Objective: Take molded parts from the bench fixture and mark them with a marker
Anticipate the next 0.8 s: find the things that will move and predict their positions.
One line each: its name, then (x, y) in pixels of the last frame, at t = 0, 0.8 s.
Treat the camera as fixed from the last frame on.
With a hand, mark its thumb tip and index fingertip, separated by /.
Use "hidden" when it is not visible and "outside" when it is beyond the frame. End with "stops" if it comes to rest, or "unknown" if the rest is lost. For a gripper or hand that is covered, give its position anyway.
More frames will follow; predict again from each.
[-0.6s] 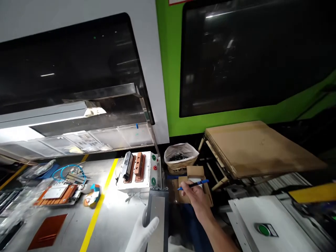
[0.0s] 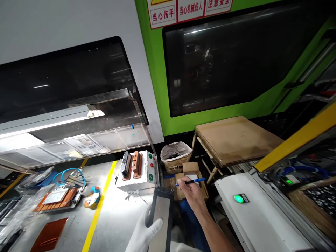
black rectangular molded part: (161, 218) (142, 207)
blue marker pen: (192, 181) (193, 217)
left hand: (162, 216)/(159, 202) (141, 199)/(136, 192)
right hand: (179, 179)/(178, 187) (177, 210)/(173, 212)

